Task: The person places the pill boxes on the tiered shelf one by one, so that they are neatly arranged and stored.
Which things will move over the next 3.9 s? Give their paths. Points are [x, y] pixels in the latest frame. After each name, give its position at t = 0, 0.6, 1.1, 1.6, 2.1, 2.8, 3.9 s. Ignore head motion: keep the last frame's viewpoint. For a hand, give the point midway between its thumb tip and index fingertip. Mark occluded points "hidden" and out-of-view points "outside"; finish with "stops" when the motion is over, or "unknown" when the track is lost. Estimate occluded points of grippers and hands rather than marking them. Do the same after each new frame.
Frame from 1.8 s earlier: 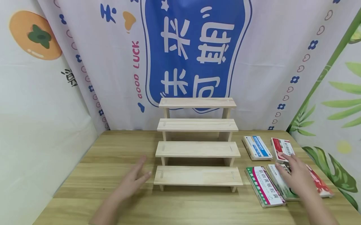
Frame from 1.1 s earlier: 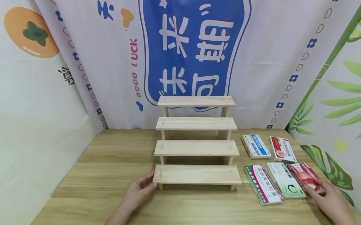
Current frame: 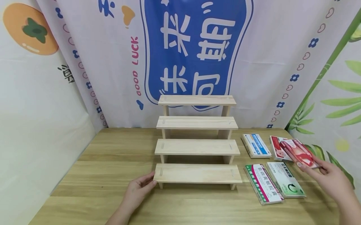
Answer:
red pill box: [298, 154] [267, 121] [235, 105] [206, 100] [192, 101] [187, 98] [181, 97]
right hand: [303, 159] [269, 126] [237, 108] [208, 103] [193, 102] [192, 99] [202, 99]

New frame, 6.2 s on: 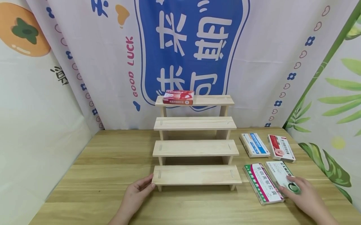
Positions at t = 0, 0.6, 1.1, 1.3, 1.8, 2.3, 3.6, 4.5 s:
white and green pill box: [287, 179] [288, 178] [289, 175] [287, 168] [276, 138] [258, 114] [212, 101] [210, 98]

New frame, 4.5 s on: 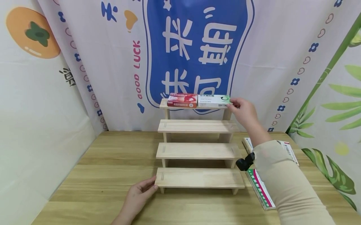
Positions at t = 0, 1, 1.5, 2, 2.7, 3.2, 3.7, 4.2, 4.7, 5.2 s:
white pill box with magenta and green stripes: [261, 189] [261, 189] [261, 189] [261, 189] [266, 186] [269, 185] [269, 173] [261, 146] [225, 130] [195, 128]
right hand: [223, 102] [252, 127] [262, 155] [263, 180] [260, 192] [267, 193] [270, 180] [262, 155] [229, 136] [199, 134]

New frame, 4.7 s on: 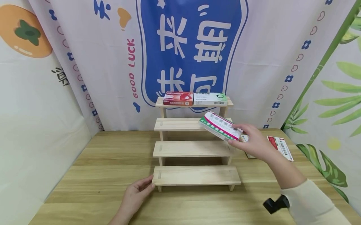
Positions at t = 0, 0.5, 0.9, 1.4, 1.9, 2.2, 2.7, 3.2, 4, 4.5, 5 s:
white pill box with magenta and green stripes: [221, 128] [191, 127] [182, 126] [182, 122] stops
right hand: [225, 134] [195, 132] [187, 129] [189, 125] [188, 123] [197, 122] [231, 125] [261, 135] [277, 153] [278, 157] [279, 152]

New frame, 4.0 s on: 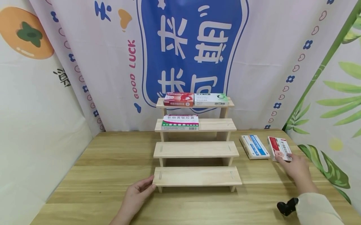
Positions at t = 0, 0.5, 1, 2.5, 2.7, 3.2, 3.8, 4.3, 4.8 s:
white and red pill box: [280, 149] [282, 151] [280, 147] [226, 132] [220, 132] [216, 126] [215, 123] stops
right hand: [279, 154] [280, 158] [280, 153] [234, 137] [229, 135] [229, 127] [228, 123] [241, 131] [250, 147]

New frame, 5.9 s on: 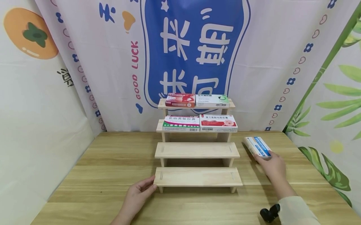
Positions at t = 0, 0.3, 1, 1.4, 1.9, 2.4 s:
white and blue pill box: [258, 148] [264, 143] [255, 126] [222, 127] [189, 143] [179, 154]
right hand: [258, 153] [266, 149] [263, 135] [232, 135] [199, 147] [186, 156]

